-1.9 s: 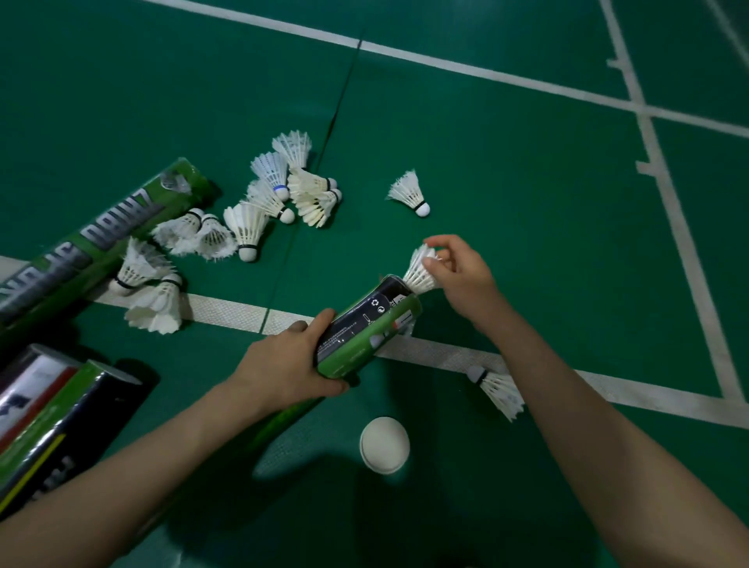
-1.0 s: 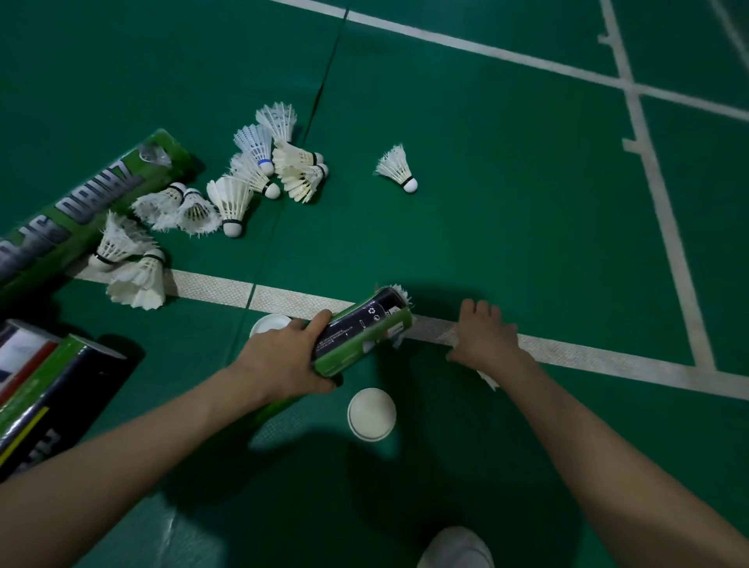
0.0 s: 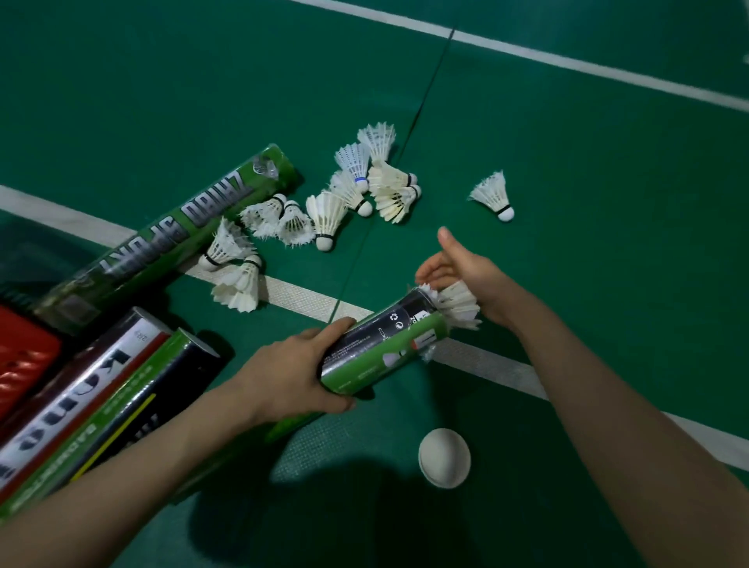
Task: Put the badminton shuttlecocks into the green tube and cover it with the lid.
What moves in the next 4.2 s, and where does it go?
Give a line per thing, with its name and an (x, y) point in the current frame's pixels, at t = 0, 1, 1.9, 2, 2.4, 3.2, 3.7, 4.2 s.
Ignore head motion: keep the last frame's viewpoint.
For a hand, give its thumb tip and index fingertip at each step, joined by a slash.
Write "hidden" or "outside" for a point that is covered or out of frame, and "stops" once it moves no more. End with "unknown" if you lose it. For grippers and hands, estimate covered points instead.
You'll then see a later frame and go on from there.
green and black shuttlecock tube: (302, 404) (278, 365) (264, 392) (260, 396) (228, 413) (212, 438) (256, 404) (249, 402)
white plastic tube lid: (351, 357) (351, 357) (351, 357) (351, 357) (351, 357) (363, 319) (388, 241) hidden
white feather shuttlecock: (426, 293) (388, 260) (381, 266) (380, 268) (394, 269) (373, 227) stops
white feather shuttlecock: (456, 305) (413, 260) (414, 304) stops
left hand: (360, 402)/(357, 308) (339, 367)/(326, 287) (334, 383)/(313, 296) (332, 385)/(311, 297) (311, 370)/(273, 294) (307, 379)/(275, 304) (346, 386)/(332, 296) (343, 375)/(325, 289)
right hand: (439, 233)/(420, 284) (396, 254)/(393, 251) (393, 248)/(385, 268) (388, 249)/(377, 264) (416, 253)/(413, 270) (353, 329)/(363, 278) (383, 236)/(376, 230) (367, 259)/(360, 233)

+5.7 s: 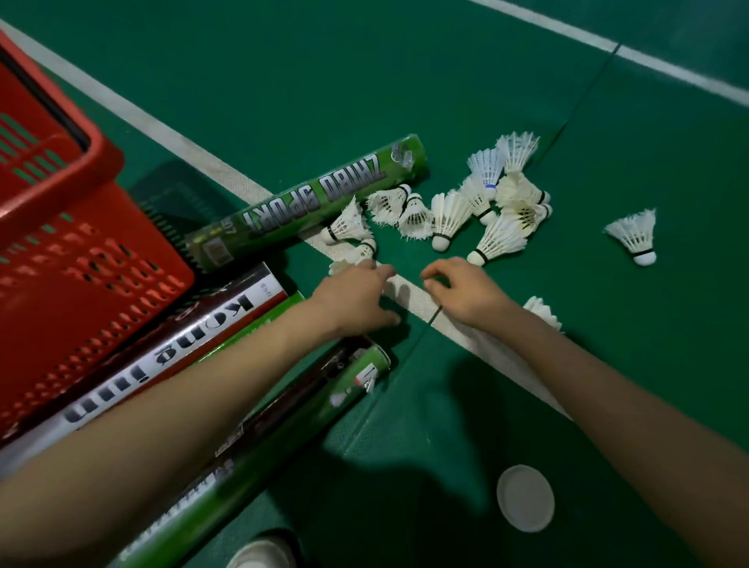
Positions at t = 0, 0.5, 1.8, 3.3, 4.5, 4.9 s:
green Zhibo Sport tube: (310, 203) (302, 194) (424, 243) (337, 326) (377, 298) (348, 301)
cream feather shuttlecock: (528, 217) (528, 217) (588, 273) (621, 250) stops
white feather shuttlecock: (477, 199) (477, 199) (544, 293) hidden (533, 248) (556, 224)
white feather shuttlecock: (448, 219) (442, 202) (521, 352) stops
left hand: (402, 311)/(395, 262) (369, 191)/(336, 161) (476, 259)/(461, 216) (417, 315)/(410, 234) (447, 307)/(415, 225) (441, 311)/(427, 218)
right hand: (426, 276)/(421, 272) (424, 229)/(416, 189) (526, 316)/(548, 306) (513, 297)/(523, 287) (530, 252)/(541, 260) (572, 228)/(554, 234)

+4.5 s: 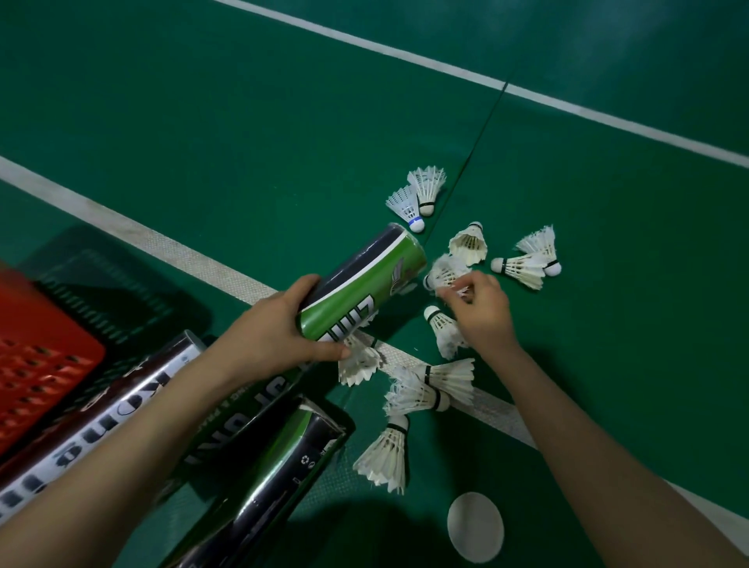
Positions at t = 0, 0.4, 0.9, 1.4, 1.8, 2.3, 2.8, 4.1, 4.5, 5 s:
green Zhibo Sport tube: (275, 357) (242, 366) (261, 329) (220, 315) (234, 337) (261, 333) (258, 294) (268, 308) (249, 362) (223, 386)
white feather shuttlecock: (427, 189) (427, 189) (427, 189) (427, 189) (427, 189) (427, 189) (427, 189) (462, 227) (423, 247) (381, 252)
white feather shuttlecock: (446, 275) (458, 254) hidden hidden hidden hidden hidden hidden hidden hidden
white feather shuttlecock: (362, 302) (362, 302) (362, 302) (362, 302) (362, 302) (362, 302) (362, 302) (362, 302) (362, 302) (395, 298)
left hand: (357, 352)/(324, 271) (354, 355)/(332, 264) (359, 320)/(338, 238) (318, 287)/(286, 227) (331, 307)/(302, 245) (359, 307)/(332, 238) (348, 276)/(324, 225) (360, 293)/(347, 225) (358, 336)/(334, 257) (330, 356)/(296, 282)
right hand: (441, 281)/(454, 286) (468, 257)/(454, 264) (445, 220)/(437, 227) (414, 219)/(391, 177) (412, 210)/(417, 214) (401, 196)/(394, 216) (418, 211)/(419, 199) (466, 214)/(466, 221) (446, 219)/(416, 238) (404, 288)/(394, 289)

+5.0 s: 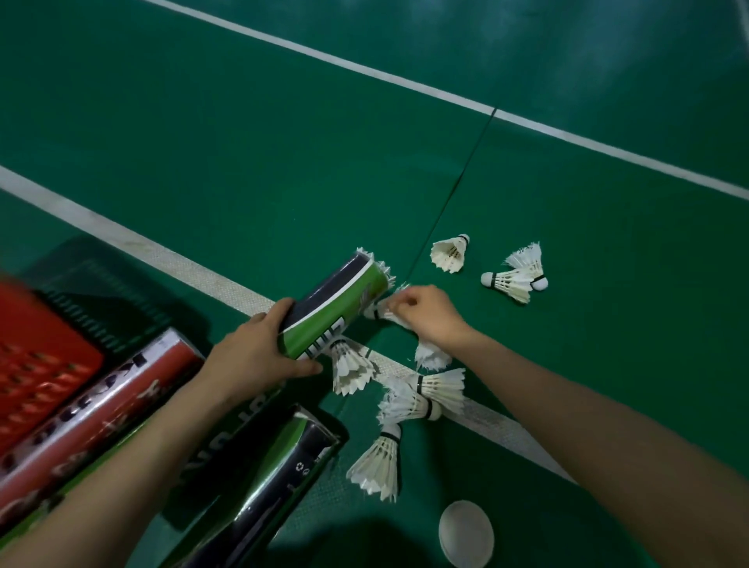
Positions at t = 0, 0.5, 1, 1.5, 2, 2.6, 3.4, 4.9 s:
green Zhibo Sport tube: (222, 392) (243, 394) (225, 403) (228, 405) (246, 396) (186, 401) (206, 409) (233, 422)
white feather shuttlecock: (440, 388) (440, 388) (440, 388) (440, 388) (440, 388) (440, 388) (440, 388) (457, 314)
white feather shuttlecock: (432, 354) (432, 354) (432, 354) (444, 286) (445, 323) hidden hidden hidden
white feather shuttlecock: (390, 308) (414, 268) (393, 290) (402, 296) hidden hidden hidden hidden
white feather shuttlecock: (350, 368) (350, 368) (350, 368) (350, 368) (350, 368) (350, 368) (422, 293) hidden
left hand: (326, 364)/(295, 293) (343, 375)/(326, 298) (330, 380)/(309, 302) (334, 386)/(317, 305) (347, 401)/(346, 311) (284, 376)/(253, 303) (310, 387)/(292, 310) (349, 417)/(337, 321)
right hand: (399, 299)/(389, 301) (410, 243)/(405, 242) (410, 312)/(444, 297) (442, 278)/(443, 278) (435, 248)/(399, 269) (360, 317)/(364, 315) (409, 279)/(409, 277) (460, 327)/(440, 302)

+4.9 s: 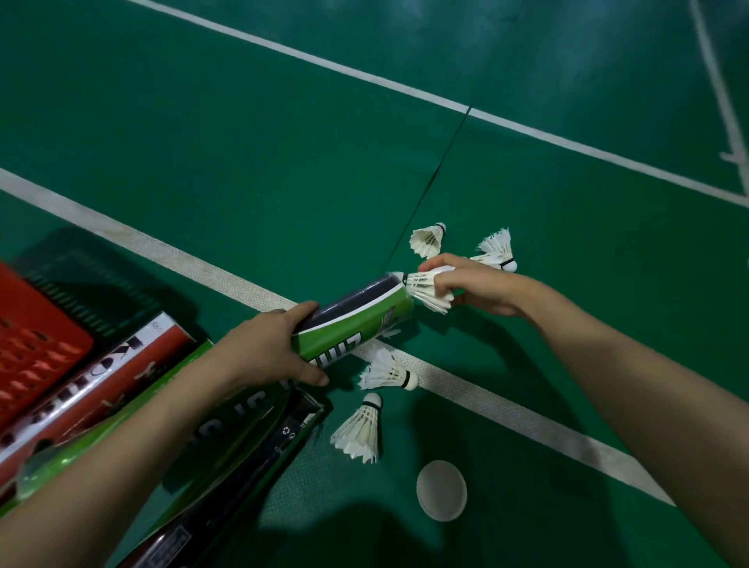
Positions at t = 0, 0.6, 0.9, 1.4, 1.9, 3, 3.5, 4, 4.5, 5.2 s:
green Zhibo Sport tube: (222, 386) (233, 384) (198, 395) (199, 407) (227, 391) (286, 344) (284, 346) (279, 350) (294, 370) (300, 369)
white feather shuttlecock: (387, 372) (387, 372) (387, 372) (401, 368) (421, 269) hidden hidden hidden hidden hidden
cream feather shuttlecock: (427, 239) (427, 239) (427, 239) (427, 239) (427, 239) (427, 235) (425, 227) (422, 221) hidden hidden
cream feather shuttlecock: (482, 261) (482, 261) (482, 261) (482, 261) (482, 261) (482, 261) hidden hidden hidden (460, 276)
left hand: (331, 380)/(319, 296) (341, 388)/(338, 304) (314, 375)/(299, 297) (308, 384)/(289, 304) (333, 375)/(317, 293) (363, 322)/(336, 266) (360, 334)/(336, 268) (362, 335)/(337, 259) (391, 341)/(366, 275) (384, 347)/(357, 287)
right hand: (432, 298)/(414, 277) (416, 252)/(390, 270) (404, 341)/(398, 328) (390, 372)/(389, 350) (410, 250)/(417, 253) (427, 253)/(430, 226) (437, 211)/(430, 230) (432, 205)/(408, 197) (452, 235)/(442, 241) (469, 261)/(472, 259)

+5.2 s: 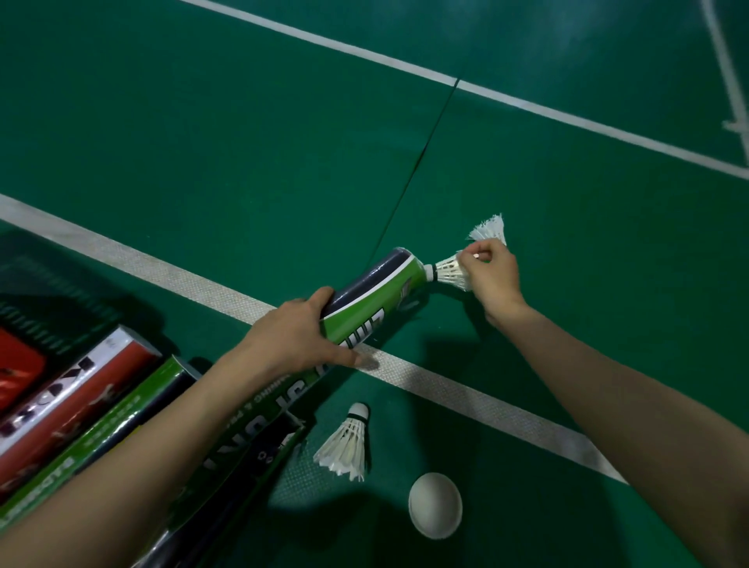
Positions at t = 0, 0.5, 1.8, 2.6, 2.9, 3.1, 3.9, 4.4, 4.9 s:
green Zhibo Sport tube: (275, 386) (269, 394) (313, 360) (257, 394) (227, 416) (204, 441) (181, 466) (195, 455) (222, 438)
white feather shuttlecock: (345, 443) (345, 443) (345, 443) (345, 443) (345, 443) (345, 443) (351, 462) (416, 319) (405, 274)
frayed white shuttlecock: (490, 233) (490, 233) (473, 242) (407, 245) (385, 280) (370, 304) (348, 323) (361, 304) hidden
cream feather shuttlecock: (451, 272) (428, 261) hidden hidden hidden hidden hidden hidden hidden
left hand: (368, 358)/(337, 289) (358, 375)/(336, 288) (395, 332)/(365, 281) (350, 373)/(318, 289) (333, 386)/(302, 300) (313, 419)/(286, 327) (287, 432)/(260, 336) (303, 419)/(278, 333) (326, 413)/(301, 322)
right hand: (461, 255)/(464, 252) (423, 249)/(418, 244) (479, 256)/(480, 231) (418, 211)/(385, 214) (393, 225)/(359, 236) (384, 276)/(374, 276) (377, 446)/(326, 446) (411, 329)/(422, 323) (399, 251)/(391, 266)

